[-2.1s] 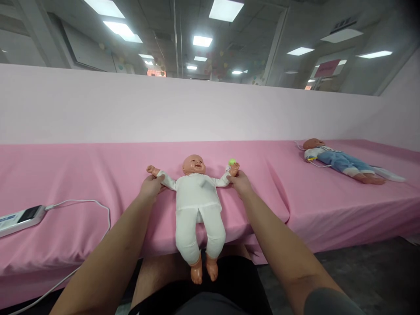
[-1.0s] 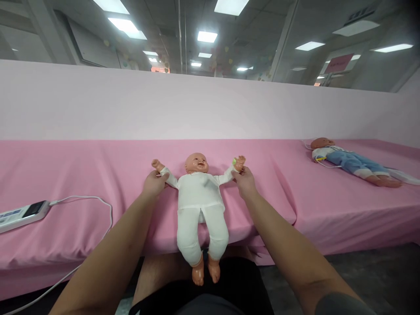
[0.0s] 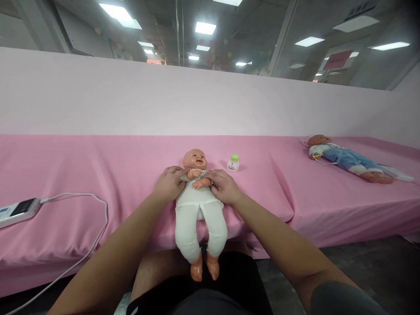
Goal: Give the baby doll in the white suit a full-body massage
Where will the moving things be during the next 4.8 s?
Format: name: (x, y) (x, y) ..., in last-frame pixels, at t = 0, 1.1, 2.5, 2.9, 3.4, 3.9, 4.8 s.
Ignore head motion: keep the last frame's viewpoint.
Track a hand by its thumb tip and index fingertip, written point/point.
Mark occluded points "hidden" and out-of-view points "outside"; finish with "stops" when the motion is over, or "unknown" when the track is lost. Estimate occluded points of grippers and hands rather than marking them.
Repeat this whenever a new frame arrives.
right hand: (214, 187)/(203, 178) (232, 170)/(238, 159) (227, 169)/(226, 172) (221, 171)/(221, 165) (213, 184)/(206, 174) (228, 171)/(230, 172) (212, 184)/(202, 176)

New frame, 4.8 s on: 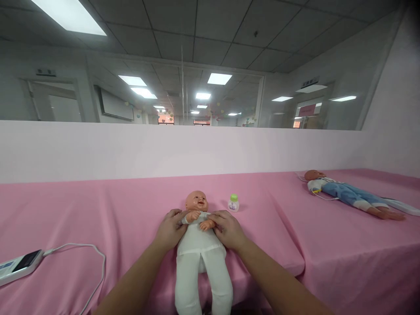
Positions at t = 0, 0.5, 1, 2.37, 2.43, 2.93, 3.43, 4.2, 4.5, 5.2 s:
left hand: (184, 224)/(190, 213) (170, 215)/(169, 220) (169, 216)/(168, 219) (160, 218)/(144, 212) (160, 218)/(144, 212) (163, 217)/(160, 208) outside outside/(162, 311) outside/(148, 314) (197, 253)/(187, 233)
right hand: (216, 227)/(206, 218) (233, 211)/(235, 210) (232, 211)/(235, 206) (236, 212)/(241, 208) (236, 212)/(241, 208) (238, 209)/(243, 205) unknown

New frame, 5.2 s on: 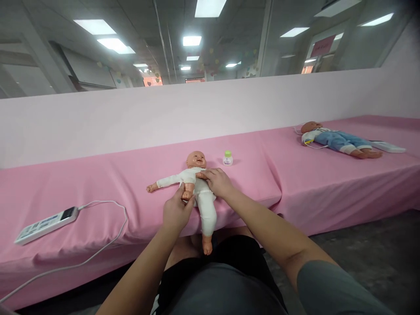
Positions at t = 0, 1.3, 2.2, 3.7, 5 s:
left hand: (192, 196)/(183, 184) (185, 197)/(180, 187) (175, 249)/(171, 234) (167, 236)/(163, 222) (186, 200)/(182, 187)
right hand: (206, 177)/(200, 174) (203, 180)/(198, 178) (233, 170)/(235, 167) unknown

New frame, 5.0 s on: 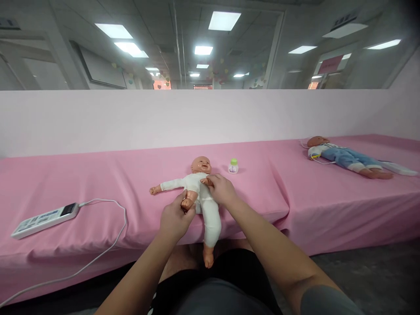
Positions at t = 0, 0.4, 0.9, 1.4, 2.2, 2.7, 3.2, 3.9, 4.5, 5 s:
left hand: (191, 206)/(188, 193) (180, 252)/(178, 234) (181, 253)/(179, 235) (192, 214)/(186, 200) (182, 264)/(178, 243) (184, 247)/(180, 230) (189, 217)/(184, 203) (179, 264)/(176, 244) (193, 223)/(188, 208) (189, 243)/(185, 224)
right hand: (210, 184)/(207, 179) (235, 175)/(240, 171) (235, 175)/(240, 168) (207, 187)/(203, 182) (238, 179)/(242, 181) (221, 177)/(221, 170) (208, 188)/(205, 185) (238, 180)/(242, 180) (210, 183)/(209, 176) (222, 178)/(222, 174)

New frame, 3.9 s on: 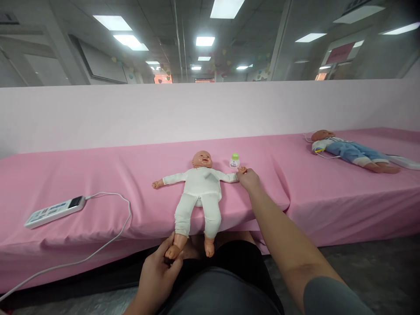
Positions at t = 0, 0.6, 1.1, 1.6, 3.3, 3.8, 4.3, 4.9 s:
left hand: (180, 253)/(177, 235) (193, 216)/(188, 201) (190, 234)/(186, 217) (182, 257)/(183, 235) (196, 170)/(195, 166) (176, 167)/(175, 167) unknown
right hand: (238, 175)/(243, 174) (210, 177)/(209, 170) (222, 172)/(223, 169) (248, 179)/(255, 173) (207, 191)/(210, 176) (209, 197)/(210, 180) (221, 255)/(215, 232) (204, 199)/(206, 180)

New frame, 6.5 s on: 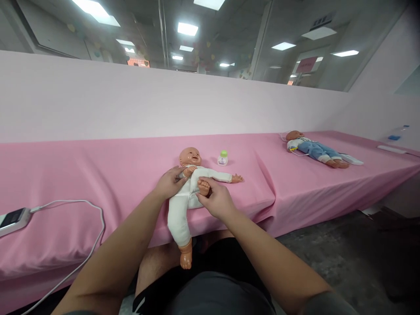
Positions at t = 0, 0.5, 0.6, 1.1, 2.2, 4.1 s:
left hand: (187, 179)/(191, 169) (158, 166)/(159, 168) (155, 167)/(158, 169) (162, 165)/(163, 165) (157, 164)/(159, 167) unknown
right hand: (198, 196)/(198, 179) (212, 227)/(209, 207) (218, 243)/(210, 223) (218, 249)/(210, 231) (216, 234)/(210, 214) (218, 247)/(208, 230)

